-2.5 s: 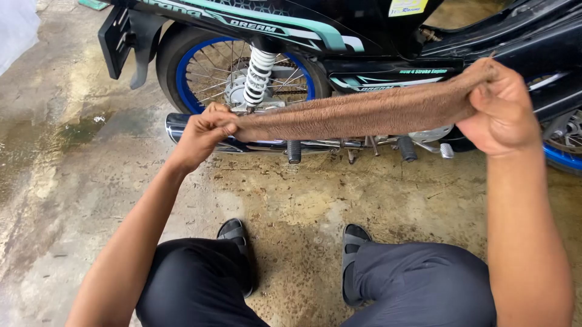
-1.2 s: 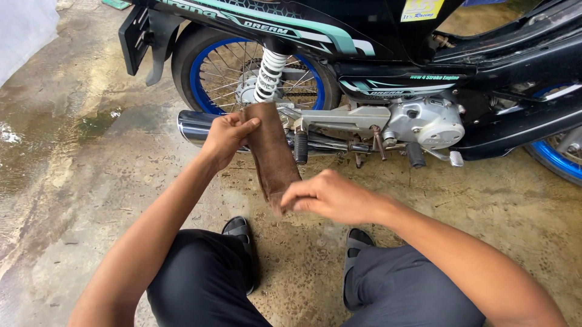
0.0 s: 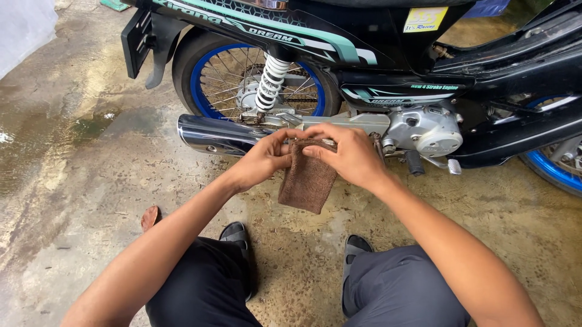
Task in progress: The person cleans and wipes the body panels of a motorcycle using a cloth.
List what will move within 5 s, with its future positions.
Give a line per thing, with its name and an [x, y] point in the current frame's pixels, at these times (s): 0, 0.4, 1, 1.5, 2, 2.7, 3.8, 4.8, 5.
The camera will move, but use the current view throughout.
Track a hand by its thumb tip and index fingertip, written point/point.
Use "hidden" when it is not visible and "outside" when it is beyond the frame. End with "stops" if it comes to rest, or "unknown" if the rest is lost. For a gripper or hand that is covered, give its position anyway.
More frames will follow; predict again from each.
brown cloth: [307, 177] [317, 170] [283, 116] [284, 124] [273, 118] [316, 140] [312, 156] [296, 145] [308, 159]
left hand: [297, 159]/[306, 136] [309, 167]/[314, 163] [269, 113]/[276, 111] [270, 112]/[274, 114] [266, 114]/[268, 115] [298, 138]/[305, 137] [294, 145]/[309, 134] [284, 144]/[295, 149] [271, 117]/[270, 125]
right hand: [305, 153]/[309, 130] [314, 139]/[320, 115] [311, 153]/[304, 137] [304, 178]/[305, 173] [320, 139]/[323, 111] [321, 139]/[314, 132] [329, 147]/[332, 143] [304, 168]/[295, 140] [316, 148]/[311, 122]

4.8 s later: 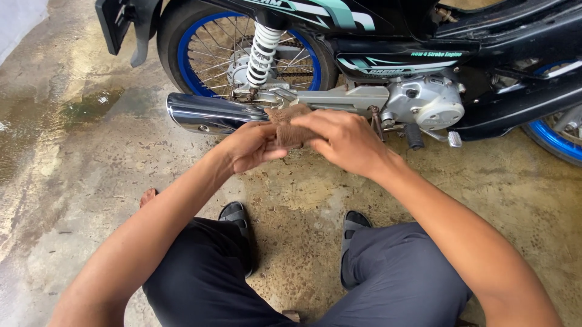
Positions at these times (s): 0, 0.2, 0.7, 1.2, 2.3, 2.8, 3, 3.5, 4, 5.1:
brown cloth: [291, 126] [304, 140] [305, 132] [300, 120] [311, 159] [308, 154] [310, 149] [318, 99] [282, 103] [299, 110]
left hand: [279, 126]/[291, 130] [263, 97]/[264, 106] [304, 128]/[311, 130] [296, 117]/[305, 113] [308, 148]/[306, 153] [302, 153]/[306, 141] [304, 149]/[308, 136] [313, 126]/[304, 118] [269, 95]/[282, 82] [295, 119]/[304, 97]
right hand: [300, 150]/[290, 120] [311, 128]/[306, 101] [328, 99]/[334, 72] [317, 109]/[314, 98] [310, 128]/[312, 92] [304, 170]/[306, 127] [303, 161]/[307, 126] [318, 116]/[331, 85] [310, 110]/[316, 83] [313, 110]/[321, 93]

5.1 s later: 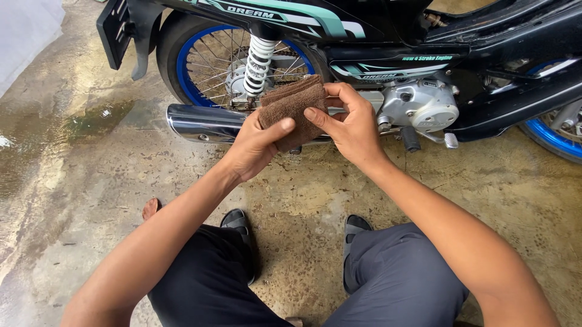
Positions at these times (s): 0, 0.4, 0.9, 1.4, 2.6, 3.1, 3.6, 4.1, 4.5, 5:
brown cloth: [293, 112] [293, 115] [298, 117] [298, 129] [293, 100] [290, 107] [305, 93] [280, 101] [321, 76] [372, 12]
left hand: [289, 120]/[298, 99] [263, 96]/[292, 94] [259, 93]/[293, 95] [292, 127]/[300, 114] [279, 107]/[281, 86] [271, 101]/[284, 105] [270, 103]/[280, 109] [278, 114]/[287, 115] [320, 86]/[324, 59] [363, 30]/[362, 8]
right hand: [306, 111]/[315, 94] [304, 114]/[311, 100] [308, 109]/[316, 100] [317, 120]/[303, 98] [333, 93]/[324, 76] [324, 99]/[305, 101] [309, 110]/[323, 84] [289, 147]/[294, 108] [304, 114]/[315, 61] [368, 38]/[374, 3]

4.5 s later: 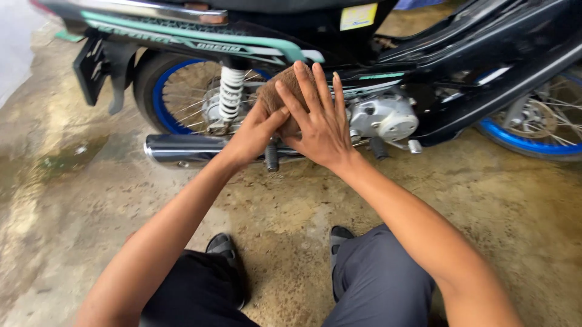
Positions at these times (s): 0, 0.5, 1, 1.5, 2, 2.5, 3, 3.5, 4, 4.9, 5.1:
brown cloth: [286, 98] [329, 38] [319, 46] [298, 40] [249, 40] [309, 42] [321, 37] [235, 48] [277, 40] [258, 37] [233, 36]
left hand: [286, 107]/[288, 83] [323, 54]/[320, 35] [253, 3]/outside [227, 18]/[231, 1] [222, 29]/[229, 3] [219, 33]/[224, 6] [213, 29]/[219, 4] [215, 32]/[218, 4] [218, 30]/[214, 1] [226, 31]/[218, 6] [218, 27]/[216, 2]
right hand: [275, 134]/[277, 85] [329, 61]/[329, 31] [295, 78]/[314, 37] [279, 67]/[283, 32] [227, 63]/[228, 46] [289, 61]/[292, 40] [300, 51]/[310, 28] [215, 75]/[214, 51] [266, 63]/[259, 47] [243, 59]/[241, 35] [213, 59]/[215, 33]

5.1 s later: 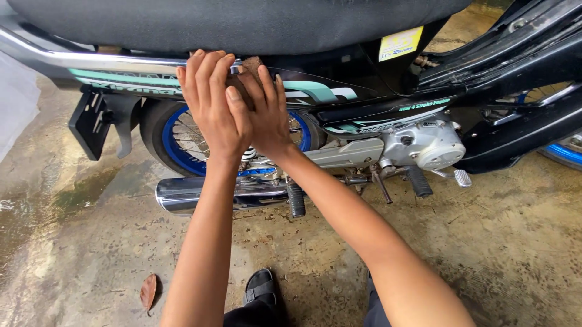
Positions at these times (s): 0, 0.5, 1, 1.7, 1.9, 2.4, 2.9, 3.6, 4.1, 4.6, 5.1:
brown cloth: [249, 82] [298, 78] [367, 68] [273, 102] [304, 90] [387, 80] [383, 72] [326, 73] [396, 86] [332, 111] [346, 113]
left hand: [231, 86]/[228, 56] [233, 84]/[229, 53] [225, 81]/[234, 56] [223, 86]/[229, 56] [228, 85]/[231, 53] [235, 83]/[229, 49] [241, 85]/[234, 51] [232, 93]/[231, 49] [240, 81]/[233, 48] [230, 87]/[232, 44] [268, 97]/[283, 61]
right hand: [227, 109]/[228, 82] [279, 103]/[279, 75] [350, 84]/[364, 53] [265, 114]/[251, 112] [289, 112]/[283, 100] [371, 93]/[389, 64] [358, 79]/[382, 50] [303, 99]/[308, 72] [383, 90]/[406, 62] [321, 124]/[319, 107] [333, 135]/[325, 119]

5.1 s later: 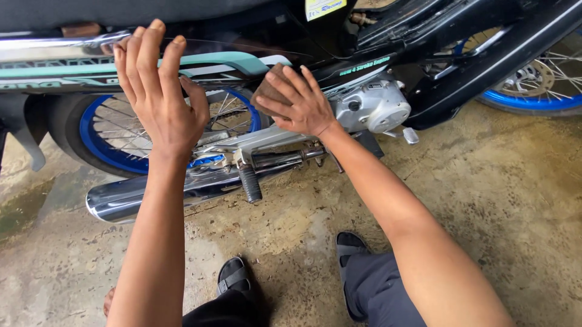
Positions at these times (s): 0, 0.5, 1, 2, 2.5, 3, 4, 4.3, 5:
brown cloth: [277, 91] [363, 63] [343, 72] [406, 64] [338, 100] [305, 104] [274, 70] [254, 52] [255, 51]
left hand: [174, 83]/[176, 38] [211, 80]/[210, 39] [262, 96]/[276, 70] [289, 134]/[300, 90] [282, 129]/[295, 88] [238, 126]/[256, 89] [132, 95]/[118, 19] [125, 89]/[113, 20] [97, 22]/[114, 23]
right hand: [269, 116]/[255, 100] [347, 71]/[355, 45] [322, 87]/[338, 57] [397, 62]/[421, 48] [341, 90]/[349, 102] [313, 86]/[318, 94] [241, 77]/[270, 39] [243, 74]/[243, 41] [244, 85]/[234, 48]

